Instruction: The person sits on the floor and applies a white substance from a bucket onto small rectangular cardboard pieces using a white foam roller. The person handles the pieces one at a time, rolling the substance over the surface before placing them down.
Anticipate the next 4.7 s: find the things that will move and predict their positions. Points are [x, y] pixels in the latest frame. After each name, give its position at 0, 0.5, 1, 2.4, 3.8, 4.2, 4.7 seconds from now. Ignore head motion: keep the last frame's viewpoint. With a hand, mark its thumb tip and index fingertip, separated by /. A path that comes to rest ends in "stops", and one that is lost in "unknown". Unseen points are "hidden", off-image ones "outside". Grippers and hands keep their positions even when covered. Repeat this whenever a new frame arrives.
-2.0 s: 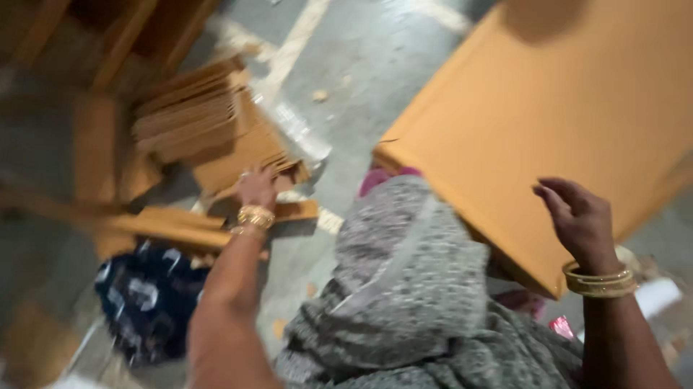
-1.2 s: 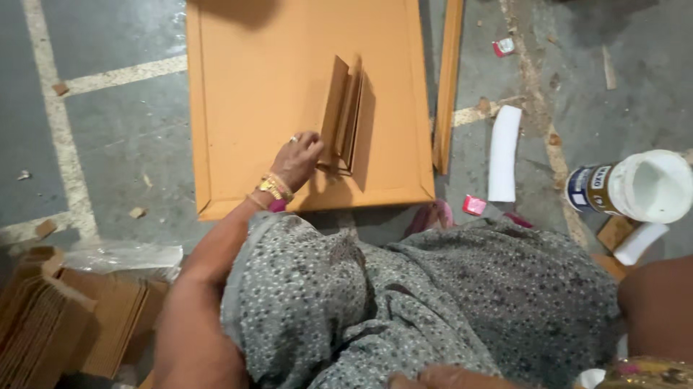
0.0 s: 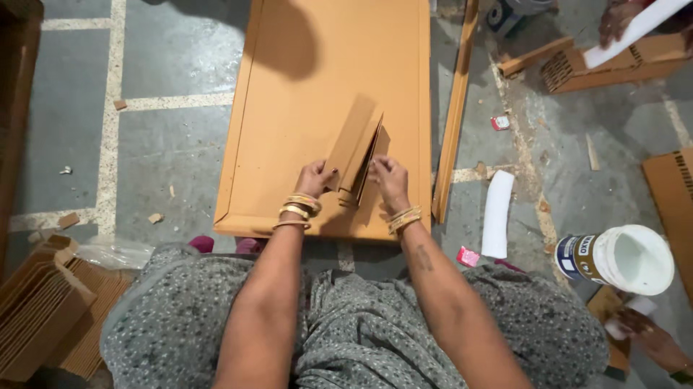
bunch of folded cardboard pieces: [363, 162] [363, 162] hidden [362, 157] [352, 178] [352, 178] hidden
folded cardboard piece: [351, 143] [377, 147] [375, 155] [396, 225] [396, 225] hidden hidden
folded cardboard piece: hidden hidden hidden [405, 136] [403, 194] [392, 212] [392, 212]
folded cardboard piece: hidden hidden hidden hidden [355, 153] [386, 137] [378, 157]
left hand: [335, 170]/[337, 165] [370, 176]/[367, 160] [379, 176]/[364, 158] [372, 182]/[380, 171] [348, 175]/[349, 178] [360, 170]/[365, 162] [374, 181]/[367, 171]
right hand: [377, 161]/[374, 159] [386, 137]/[388, 121] [380, 152]/[390, 138] [416, 140]/[416, 128] [394, 175]/[394, 173] [397, 141]/[396, 131] [378, 159]/[383, 150]

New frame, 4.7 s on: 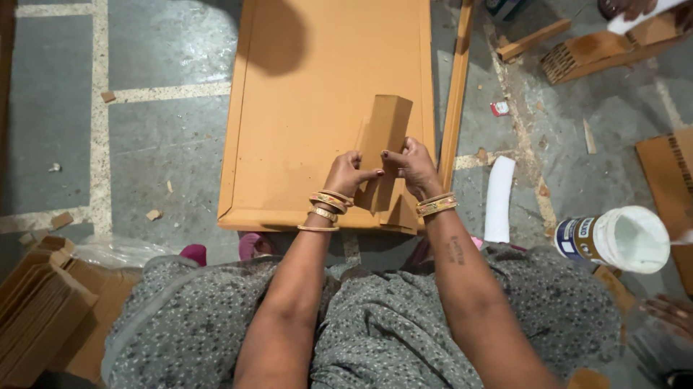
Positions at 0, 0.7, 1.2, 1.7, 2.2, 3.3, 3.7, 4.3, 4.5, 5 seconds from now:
white foam strip: [499, 200] [499, 200] [499, 200] [499, 200] [499, 200] [500, 177] [493, 182] outside [686, 217] outside
folded cardboard piece: hidden [373, 161] [338, 131] [385, 155] [396, 154] [449, 132] [450, 147] [472, 173] [477, 179] [484, 181]
folded cardboard piece: [383, 149] [406, 173] stops
left hand: [381, 174]/[373, 164] [324, 170]/[313, 159] [359, 153]/[357, 157] [383, 171]/[382, 158] [392, 171]/[385, 160] [411, 143]/[412, 146] [414, 154]/[414, 159] [435, 176]/[434, 180] [440, 181]/[438, 184] [451, 182]/[450, 187]
right hand: [384, 152]/[389, 142] [374, 158]/[385, 158] [357, 173]/[367, 165] [387, 156]/[388, 150] [394, 159]/[401, 153] [502, 191]/[513, 198] [487, 199]/[500, 200] [672, 213]/outside [651, 220]/[678, 220] outside/[689, 242]

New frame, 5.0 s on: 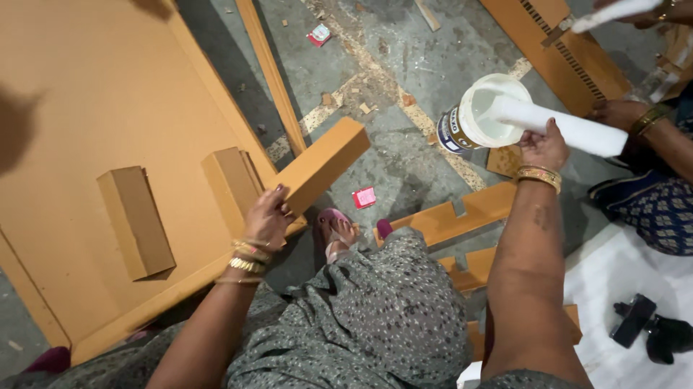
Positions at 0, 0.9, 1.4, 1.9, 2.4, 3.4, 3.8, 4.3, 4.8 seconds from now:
white foam strip: [558, 125] [494, 79] [266, 125] [148, 25] [106, 77] outside [35, 119] [45, 55] [61, 116]
folded cardboard piece: [317, 168] [372, 123] [201, 102] [135, 136] [127, 151] [105, 141] [129, 153] [121, 138] [123, 119]
left hand: [282, 188]/[284, 193] [341, 142]/[347, 137] [182, 156]/[195, 146] [125, 185]/[133, 184] [122, 186]/[128, 182] [118, 182]/[128, 170] [134, 185]/[145, 174] [153, 181]/[155, 166] [174, 184]/[152, 161]
right hand: [555, 116]/[545, 118] [464, 94]/[475, 85] [234, 157]/[224, 128] [148, 66]/[149, 38] [118, 137]/[115, 114] [50, 118]/[40, 84] [56, 119]/[31, 106] [93, 130]/[88, 94] [84, 182]/[76, 161]

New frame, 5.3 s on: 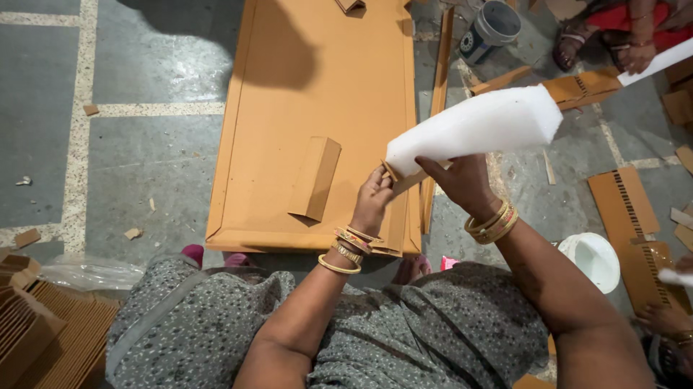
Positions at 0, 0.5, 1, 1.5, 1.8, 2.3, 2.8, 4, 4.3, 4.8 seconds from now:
white foam strip: [474, 126] [472, 136] [453, 173] [443, 180] [481, 127] [516, 96] [483, 103] [521, 107] [503, 117] [458, 170]
folded cardboard piece: [405, 175] [412, 150] [418, 149] [418, 141] [410, 155] [417, 156] [404, 161] [406, 158] [401, 154] [399, 143]
left hand: [390, 189]/[393, 164] [395, 186]/[395, 164] [396, 182]/[395, 163] [394, 181]/[392, 163] [395, 183]/[392, 162] [389, 188]/[388, 169] [385, 187]/[385, 174] [376, 182]/[373, 167] [371, 181]/[374, 166] [366, 181]/[369, 168]
right hand: [418, 161]/[425, 148] [415, 168]/[421, 151] [414, 172]/[416, 154] [412, 171]/[410, 151] [447, 133]/[454, 115] [476, 116]/[489, 107] [436, 137]/[442, 128] [471, 125]/[483, 119] [448, 142]/[453, 134] [416, 187]/[420, 168]

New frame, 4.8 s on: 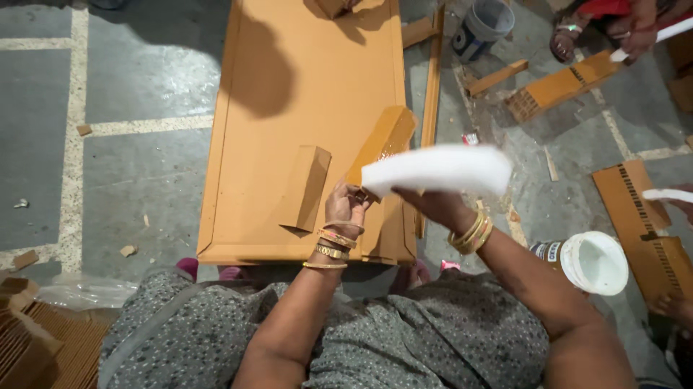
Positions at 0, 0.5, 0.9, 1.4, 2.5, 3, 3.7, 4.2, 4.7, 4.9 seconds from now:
white foam strip: [437, 170] [455, 190] [509, 130] [515, 126] [503, 120] [449, 177] [509, 103] [459, 115] [446, 136] [453, 133]
folded cardboard piece: [382, 148] [387, 154] [400, 164] [402, 170] [393, 164] [380, 160] [392, 162] [384, 185] [191, 155] [164, 189]
left hand: [354, 188]/[356, 175] [357, 193]/[356, 188] [366, 196]/[371, 187] [371, 201]/[375, 190] [361, 198]/[360, 197] [356, 192]/[357, 191] [376, 207]/[370, 184] [378, 206]/[372, 183] [192, 190]/[193, 190] [155, 209]/[157, 211]
right hand: [399, 190]/[401, 171] [431, 171]/[424, 163] [463, 134]/[474, 123] [459, 131]/[470, 128] [453, 135]/[461, 126] [404, 199]/[407, 179] [451, 127]/[464, 119] [411, 154]/[417, 141] [436, 147]/[449, 134] [438, 149]/[449, 135]

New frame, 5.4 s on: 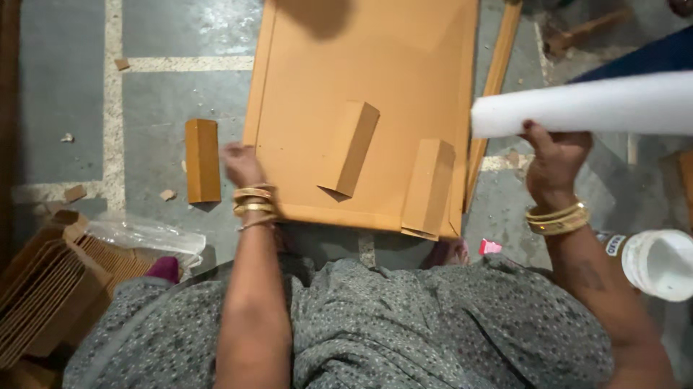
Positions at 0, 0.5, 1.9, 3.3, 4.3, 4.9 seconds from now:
white foam strip: [585, 108] [548, 99] [549, 150] outside outside outside
folded cardboard piece: [349, 148] [351, 147] [476, 147] [502, 159] [533, 155] [548, 161]
left hand: [246, 150]/[234, 149] [342, 180]/[317, 164] [406, 174]/[410, 175] [415, 174]/[428, 174] [419, 164]/[430, 167] [453, 182]/[462, 189]
right hand: [527, 123]/[543, 109] [480, 125]/[488, 112] [502, 141]/[511, 128] outside outside outside/[688, 171]

